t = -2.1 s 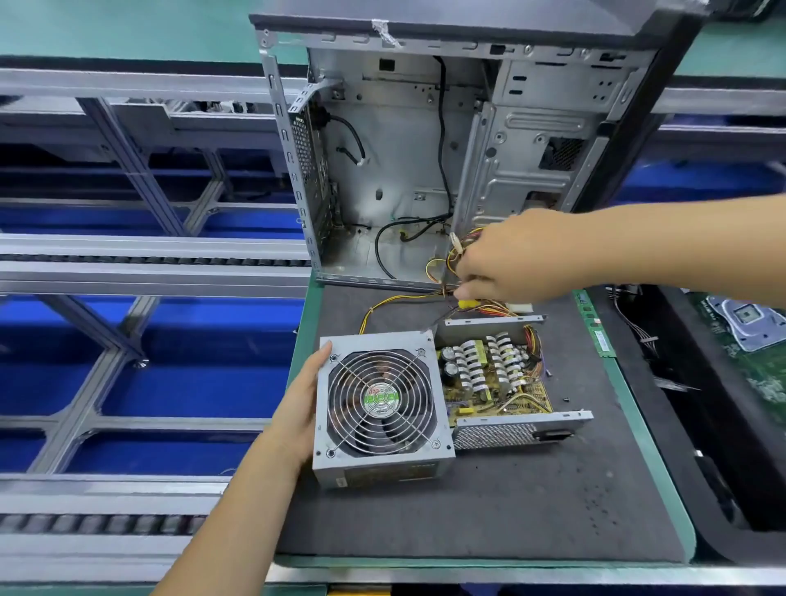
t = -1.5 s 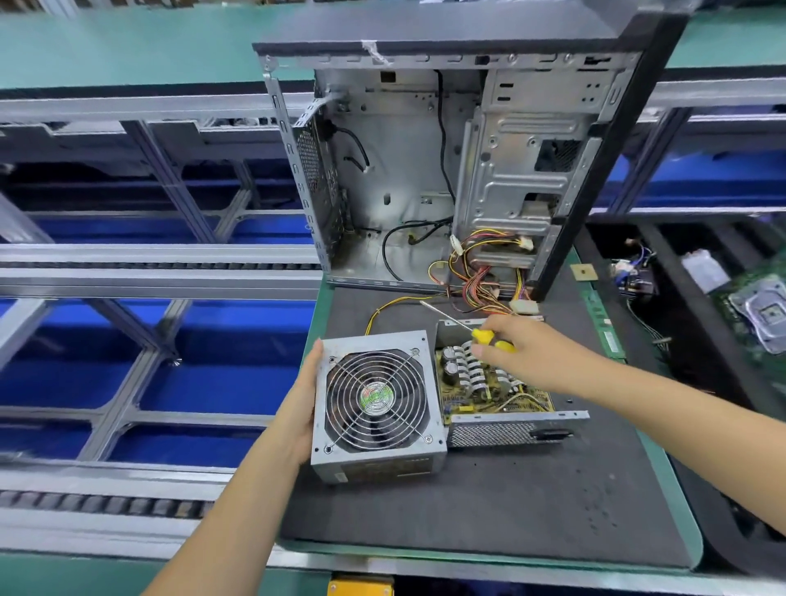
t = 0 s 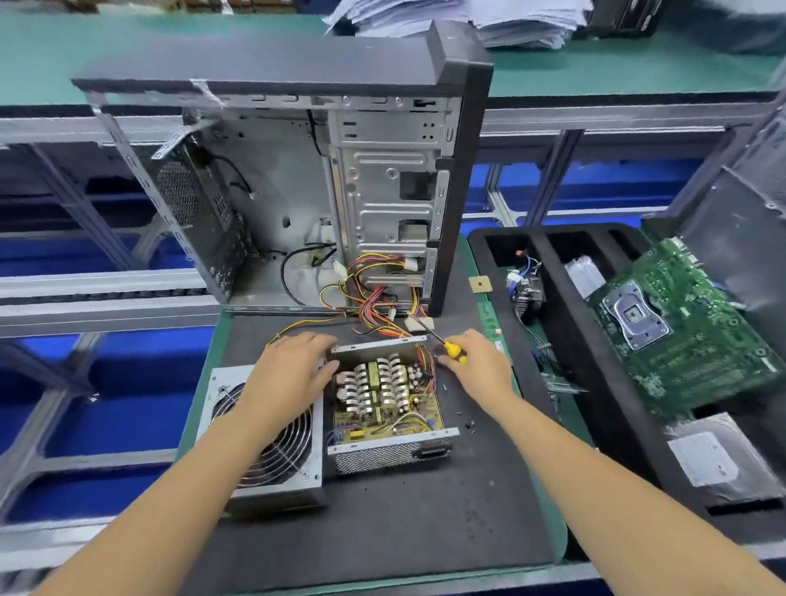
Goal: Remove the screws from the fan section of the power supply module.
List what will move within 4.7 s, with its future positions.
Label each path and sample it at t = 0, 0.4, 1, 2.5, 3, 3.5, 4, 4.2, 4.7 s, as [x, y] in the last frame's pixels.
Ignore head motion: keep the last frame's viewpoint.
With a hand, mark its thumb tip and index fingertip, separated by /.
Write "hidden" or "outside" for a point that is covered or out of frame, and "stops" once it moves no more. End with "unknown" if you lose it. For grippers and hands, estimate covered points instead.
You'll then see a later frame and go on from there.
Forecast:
gray power supply cover with fan: [264, 436] [269, 432] [264, 436] [252, 438] [252, 439] [254, 438] [245, 441] stops
yellow-handled screwdriver: [451, 349] [466, 349] [350, 367] [197, 500] [210, 472] [206, 472] [200, 470] [197, 477] [203, 465]
left hand: [336, 358]/[336, 335] [226, 392]/[210, 376] [204, 460]/[234, 464] [197, 478]/[216, 485] [200, 472]/[215, 482] [197, 470]/[219, 480] [193, 471]/[209, 491] [196, 472]/[204, 497] [187, 478]/[222, 481]
right hand: [438, 355]/[439, 352] [454, 361]/[465, 360] [337, 383]/[337, 385] [215, 517]/[201, 499] [197, 490]/[206, 490] [189, 492]/[204, 486] [189, 487]/[203, 482] [182, 490]/[200, 479] [186, 495]/[215, 477]

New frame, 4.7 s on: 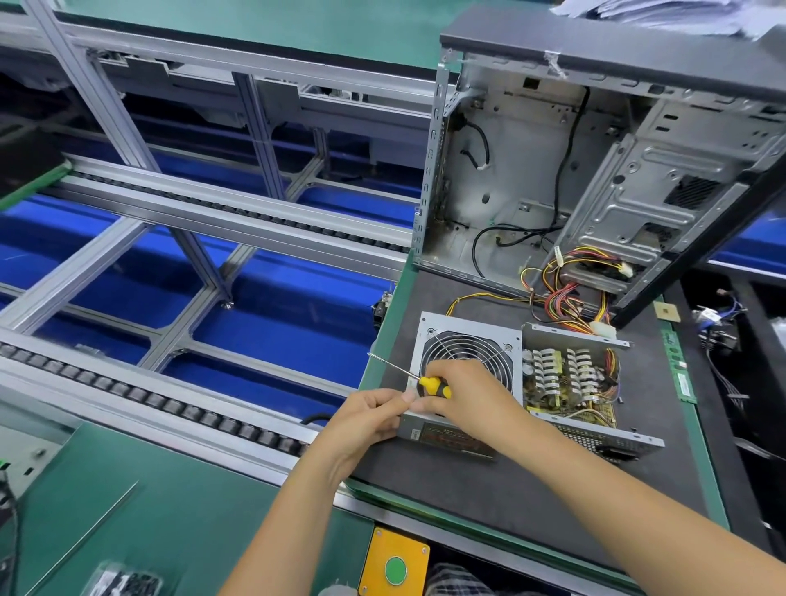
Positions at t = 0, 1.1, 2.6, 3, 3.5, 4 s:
yellow-handled screwdriver: [427, 385] [477, 352] [455, 376] [450, 379] [435, 385] [429, 384]
left hand: [419, 390]/[426, 405] [414, 393]/[415, 392] [421, 404]/[412, 383] [422, 406]/[411, 383] [422, 409]/[413, 384] [419, 414]/[404, 397]
right hand: [407, 404]/[438, 398] [474, 359]/[471, 340] [461, 355]/[477, 360] [447, 362]/[459, 351] [437, 350]/[440, 358] [455, 350]/[446, 359]

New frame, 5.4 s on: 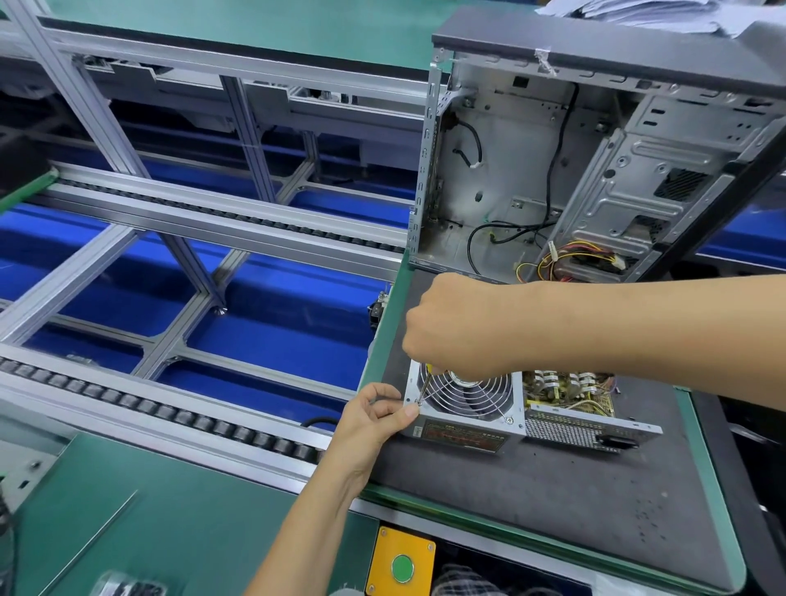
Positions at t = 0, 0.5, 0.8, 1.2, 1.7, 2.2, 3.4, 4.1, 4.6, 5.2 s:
left hand: [425, 411]/[403, 397] [418, 413]/[410, 393] [418, 411]/[412, 397] [417, 413]/[412, 400] [420, 413]/[414, 398] [419, 413]/[423, 417] [423, 409]/[416, 397] [414, 392]/[419, 399] [415, 398]/[419, 406] [358, 349]/[426, 394]
right hand: [433, 342]/[446, 340] [451, 336]/[449, 343] [448, 355]/[461, 357] [453, 343]/[435, 347] [434, 354]/[458, 358] [465, 339]/[471, 352] [440, 356]/[450, 357] [430, 343]/[452, 346] [490, 343]/[493, 347] [438, 328]/[436, 341]

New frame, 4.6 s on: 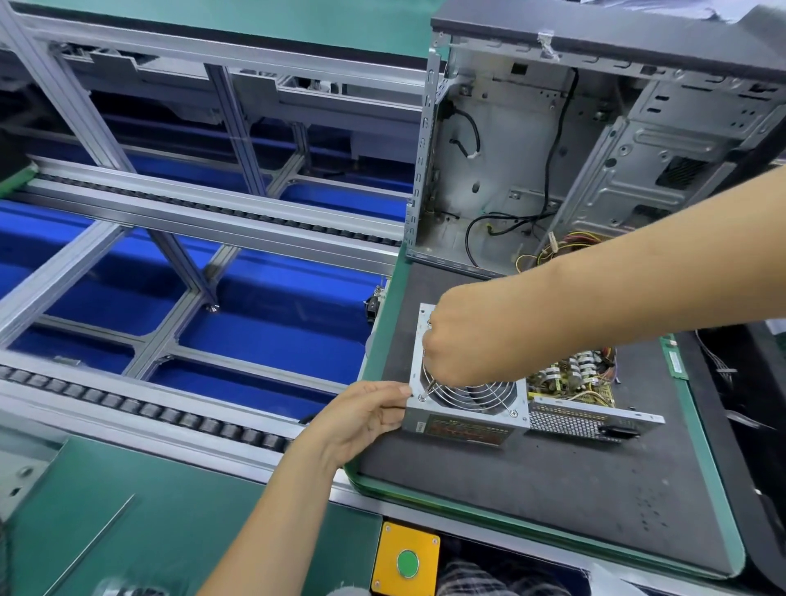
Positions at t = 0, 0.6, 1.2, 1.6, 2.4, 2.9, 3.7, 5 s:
gray power supply cover with fan: [470, 371] [469, 370] [469, 370] [469, 371] [469, 370] [484, 377] [454, 377] [471, 378]
yellow-handled screwdriver: [435, 381] hidden hidden [449, 360] [514, 345] [568, 329] [621, 367] [435, 305]
small silver screw: [424, 396] hidden hidden [422, 397] [425, 398] [433, 411] stops
left hand: [418, 394]/[422, 401] [359, 345]/[428, 390] [412, 391]/[426, 401] [425, 396]/[421, 406] [434, 389]/[426, 410] [437, 395]/[432, 432] [426, 331]/[438, 341] [422, 339]/[441, 340]
right hand: [496, 337]/[500, 342] [444, 323]/[442, 336] [458, 347]/[454, 355] [425, 340]/[477, 324] [513, 341]/[521, 323] [578, 341]/[583, 334] [612, 383]/[628, 382] [428, 330]/[435, 328]

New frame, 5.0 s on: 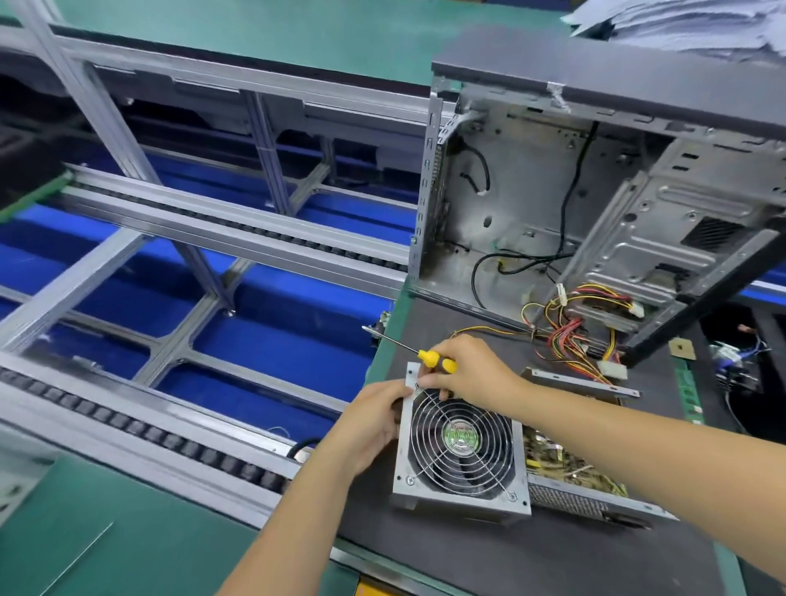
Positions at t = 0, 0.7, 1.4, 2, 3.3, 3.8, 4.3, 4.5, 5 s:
yellow-handled screwdriver: [426, 358] [420, 354] [439, 346] [463, 358] [431, 365] [439, 357] [440, 357] [432, 363] [420, 375]
left hand: [411, 391]/[433, 393] [416, 381]/[435, 390] [423, 380]/[436, 392] [419, 383]/[439, 393] stops
right hand: [417, 384]/[424, 383] [412, 387]/[429, 376] [427, 363]/[459, 358] [462, 360]/[485, 344] [431, 326]/[422, 332] [444, 334]/[435, 329] [442, 348]/[435, 332] [440, 325]/[447, 328] [440, 328]/[439, 336]

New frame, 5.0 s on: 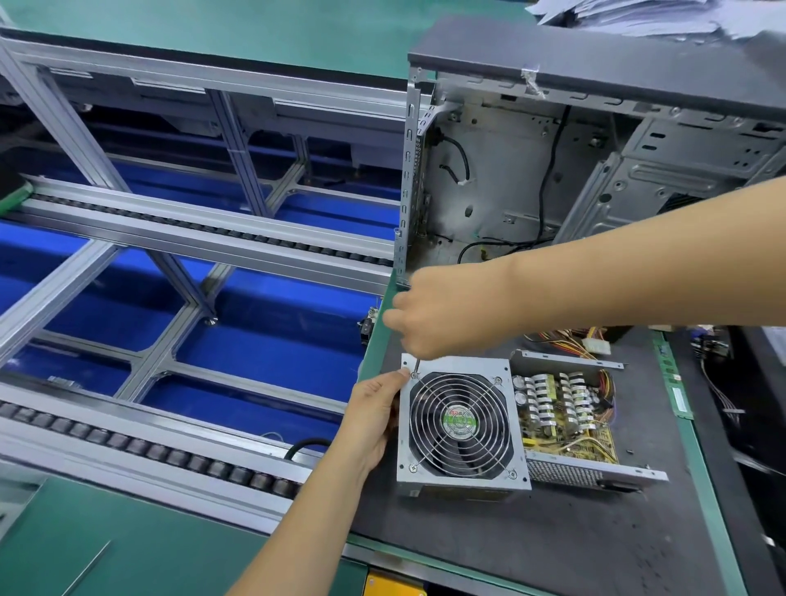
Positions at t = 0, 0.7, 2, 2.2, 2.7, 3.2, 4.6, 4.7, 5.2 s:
gray power supply cover with fan: [461, 425] [459, 425] [459, 426] [459, 425] [459, 424] [459, 425] [453, 423] [451, 421] [447, 352]
yellow-handled screwdriver: [416, 362] [421, 370] [429, 343] [427, 345] [423, 351] [419, 364] [601, 382] [605, 379] [655, 396]
left hand: [410, 371]/[422, 389] [408, 370]/[412, 386] [408, 372]/[427, 390] [409, 371]/[425, 389] [408, 372]/[425, 392] [411, 370]/[423, 393] [423, 380]/[436, 392] [421, 378]/[434, 393] [429, 309]/[436, 336]
right hand: [433, 315]/[433, 324] [440, 323]/[442, 335] [438, 304]/[429, 311] [423, 311]/[440, 313] [429, 307]/[430, 310] [432, 321]/[424, 329] [603, 389]/[628, 406] [606, 395]/[620, 399] [628, 404]/[685, 421]

